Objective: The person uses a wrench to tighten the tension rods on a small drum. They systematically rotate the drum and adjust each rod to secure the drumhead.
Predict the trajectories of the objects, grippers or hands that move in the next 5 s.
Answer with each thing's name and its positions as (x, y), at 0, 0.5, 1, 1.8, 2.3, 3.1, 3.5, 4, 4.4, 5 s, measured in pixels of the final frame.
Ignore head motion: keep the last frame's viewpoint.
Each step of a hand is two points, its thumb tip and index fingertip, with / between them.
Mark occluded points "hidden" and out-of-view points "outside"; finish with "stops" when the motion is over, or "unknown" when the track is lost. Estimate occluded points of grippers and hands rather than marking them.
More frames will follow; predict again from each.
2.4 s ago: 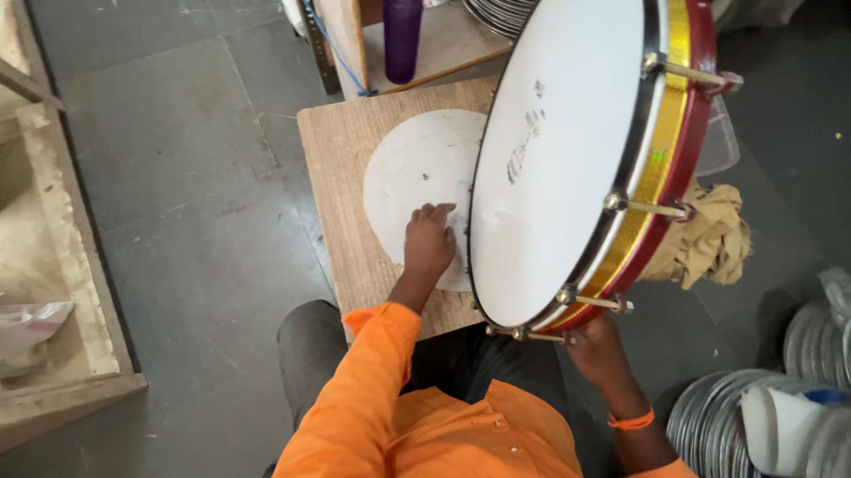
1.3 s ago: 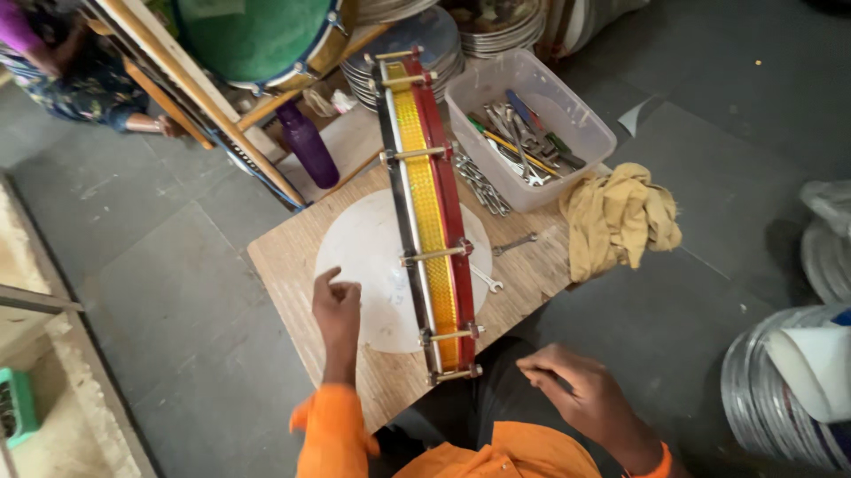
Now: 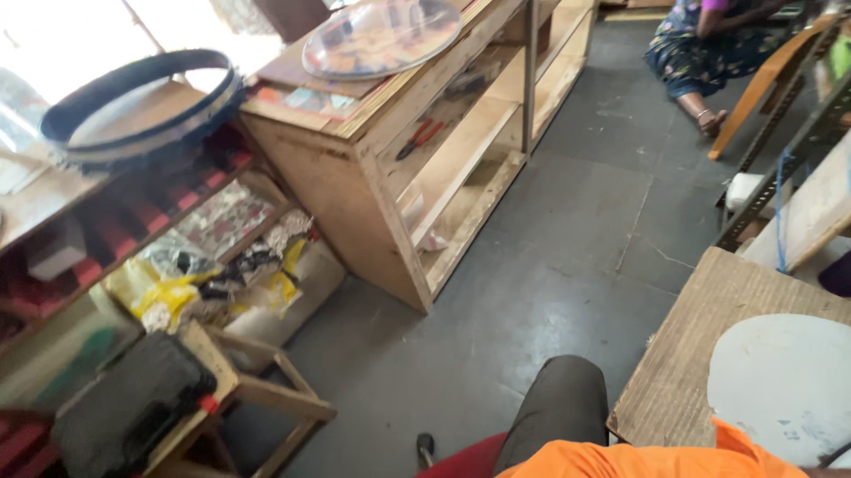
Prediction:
right hand: (687, 390)/(702, 375) (661, 345)/(673, 334) (804, 363)/(822, 358) outside outside outside outside outside outside outside

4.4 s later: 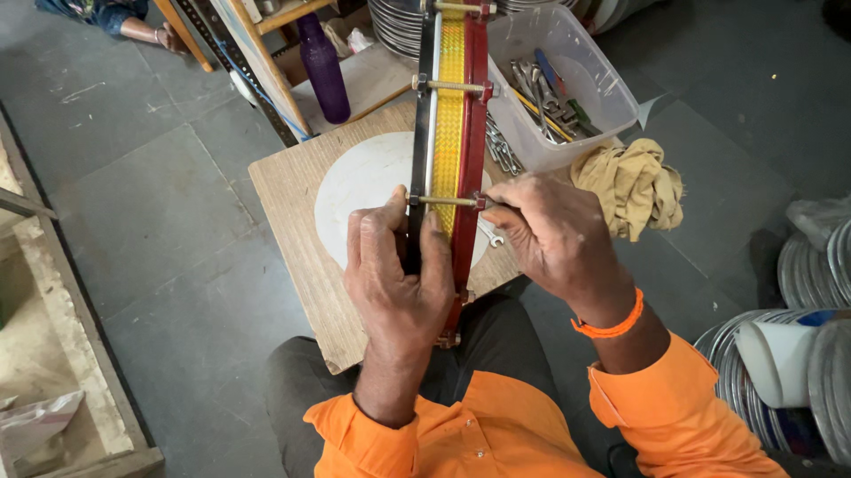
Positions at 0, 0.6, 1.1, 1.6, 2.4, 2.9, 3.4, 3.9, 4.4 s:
shiny silver open-end wrench: (489, 234) (489, 234) (489, 234) (489, 234) (493, 232) (513, 220) (597, 225) (528, 250) (471, 256)
left hand: (430, 216)/(402, 190) (471, 233)/(391, 182) (476, 238)/(392, 170) (476, 232)/(390, 167) (479, 229)/(394, 162) (483, 234)/(396, 168) stops
right hand: (480, 209)/(498, 193) (476, 206)/(489, 198) (470, 201)/(488, 190) (513, 199)/(515, 197) (497, 240)/(500, 241) (529, 250)/(526, 239) (643, 189)/(645, 186) (573, 254)/(588, 264) (489, 314)/(497, 307)

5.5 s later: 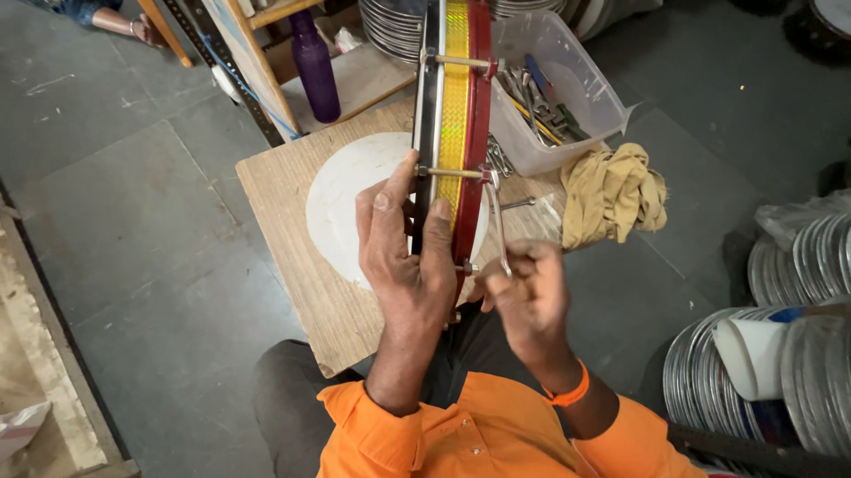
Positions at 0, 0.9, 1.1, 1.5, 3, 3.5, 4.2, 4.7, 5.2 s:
red and gold drum with white head: (452, 149) (436, 145) (425, 144) (448, 152) (459, 171) (447, 176) (458, 177) stops
shiny silver open-end wrench: (499, 223) (493, 215) (491, 214) hidden (525, 233) (508, 202) (515, 356) (483, 358) (519, 333)
small dark metal wrench: (515, 204) (515, 204) (515, 204) (515, 204) (515, 204) (502, 264) (479, 370) (406, 373) (324, 372)
left hand: (435, 205)/(410, 156) (421, 197)/(393, 149) (418, 192)/(389, 142) (437, 194)/(414, 147) (443, 297)/(416, 265) (432, 311)/(408, 287) (480, 415)/(448, 367) (411, 383)/(402, 381) (320, 349)/(339, 350)
right hand: (500, 270)/(506, 250) (487, 140)/(467, 171) (476, 242)/(465, 250) (565, 168)/(588, 146) (509, 236)/(506, 228) (515, 216)/(513, 206) (490, 370)/(488, 365) (450, 366)/(449, 357) (479, 319)/(483, 296)

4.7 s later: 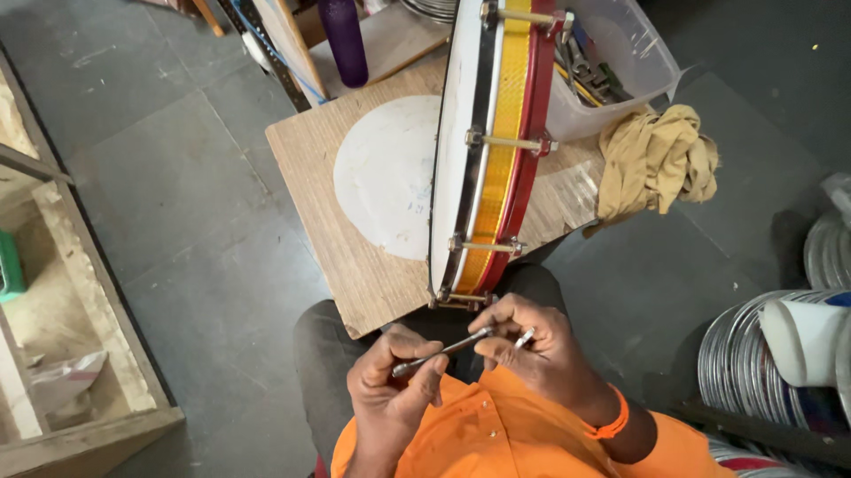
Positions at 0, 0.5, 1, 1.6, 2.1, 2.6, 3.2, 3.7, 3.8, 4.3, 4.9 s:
shiny silver open-end wrench: (524, 339) (570, 301) (554, 220) (552, 224) (551, 219) (566, 219) (733, 181) (674, 121) (685, 116) (633, 214) (565, 243)
small dark metal wrench: (443, 351) (360, 350) (317, 225) (423, 128) (464, 99) (474, 111) (474, 108) (474, 105) (480, 107) (499, 111) (485, 99)
left hand: (444, 361)/(435, 358) (356, 323)/(374, 324) (286, 210)/(345, 248) (423, 97)/(449, 155) (482, 46)/(488, 98) (520, 105)/(497, 141) (518, 102)/(502, 137) (515, 104)/(511, 115) (518, 105)/(518, 99) (541, 108)/(530, 138) (525, 106)/(526, 120)
right hand: (483, 346)/(482, 337) (516, 299)/(521, 275) (511, 228)/(505, 234) (516, 228)/(498, 231) (513, 223)/(493, 223) (557, 224)/(535, 215) (777, 118)/(719, 92) (738, 92)/(707, 88) (804, 86)/(760, 92) (681, 251)/(687, 259) (511, 350)/(542, 313)

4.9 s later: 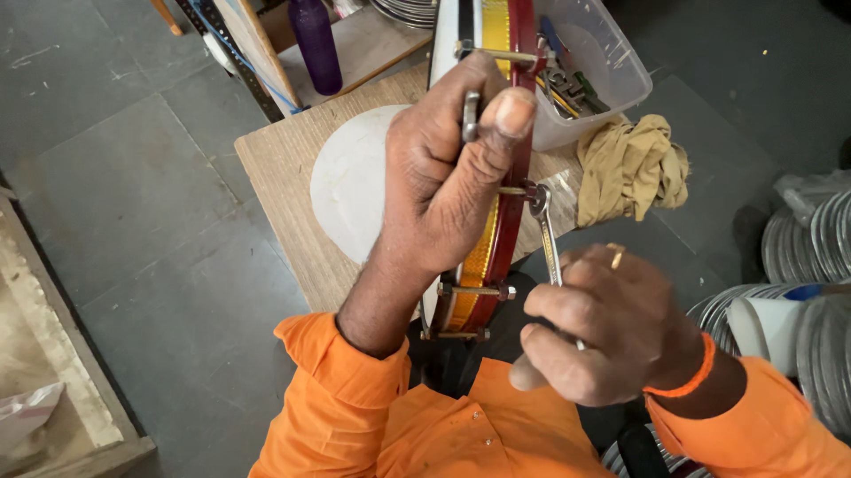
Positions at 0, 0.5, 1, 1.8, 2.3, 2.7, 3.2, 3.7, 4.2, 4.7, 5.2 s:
red and gold drum with white head: (481, 166) (479, 165) (496, 150) (495, 169) (502, 157) (490, 158) (470, 166) (479, 132) (485, 154) (486, 167) (496, 163)
shiny silver open-end wrench: (553, 263) (566, 241) (545, 154) (566, 283) (562, 132) (537, 242) (555, 275) (552, 265) (549, 257) (526, 245) (575, 303)
small dark metal wrench: (471, 117) (497, 133) (489, 138) (508, 150) (505, 148) (503, 132) (478, 130) (484, 126) (471, 111) (430, 96) (439, 96)
left hand: (518, 133)/(515, 142) (542, 140)/(531, 136) (539, 137)/(523, 158) (559, 148)/(537, 164) (557, 151)/(535, 170) (543, 129)/(533, 135) (526, 124)/(516, 154) (528, 119)/(515, 150) (518, 102)/(499, 138) (440, 73)/(455, 119) (492, 107)/(450, 64)
right hand: (502, 373)/(533, 335) (549, 333)/(569, 306) (558, 86)/(543, 99) (548, 357)/(569, 331) (582, 57)/(565, 72) (548, 265)/(511, 272) (526, 327)/(572, 292) (530, 93)/(504, 89) (555, 343)/(552, 344) (497, 268)/(510, 261) (542, 307)/(547, 309)

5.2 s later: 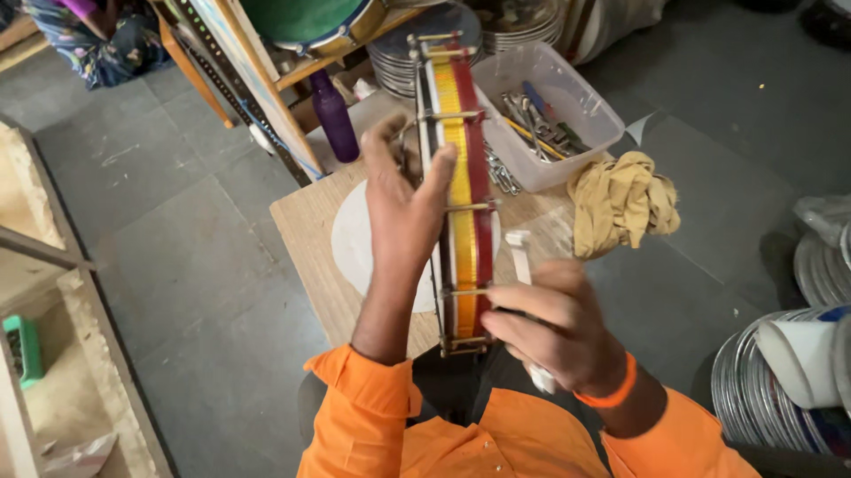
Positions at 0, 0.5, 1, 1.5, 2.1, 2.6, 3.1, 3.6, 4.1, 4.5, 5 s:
red and gold drum with white head: (455, 197) (433, 203) (381, 210) (358, 217) (378, 218) (376, 216) (368, 216) stops
shiny silver open-end wrench: (528, 305) (507, 377) (432, 378) (509, 251) (483, 259) (460, 265) (467, 233) (484, 234) (436, 277) (426, 178) (511, 184)
small dark metal wrench: (403, 150) (388, 187) (349, 269) (334, 293) (350, 297) (349, 297) (343, 296) (345, 286) (346, 287) (349, 288) (353, 286)
left hand: (443, 154)/(410, 125) (408, 209)/(380, 161) (372, 262)/(333, 223) (362, 278)/(318, 240) (373, 284)/(333, 245) (372, 285)/(332, 246) (370, 282)/(320, 249) (370, 278)/(323, 244) (369, 280)/(329, 241) (371, 280)/(330, 241) (376, 275)/(335, 236)
right hand: (503, 312)/(501, 311) (487, 367)/(485, 348) (419, 378)/(408, 364) (459, 255)/(455, 233) (432, 232)/(440, 226) (426, 249)/(436, 229) (459, 241)/(449, 251) (504, 238)/(515, 223) (445, 320)/(448, 324) (417, 143)/(421, 137) (535, 165)/(555, 152)

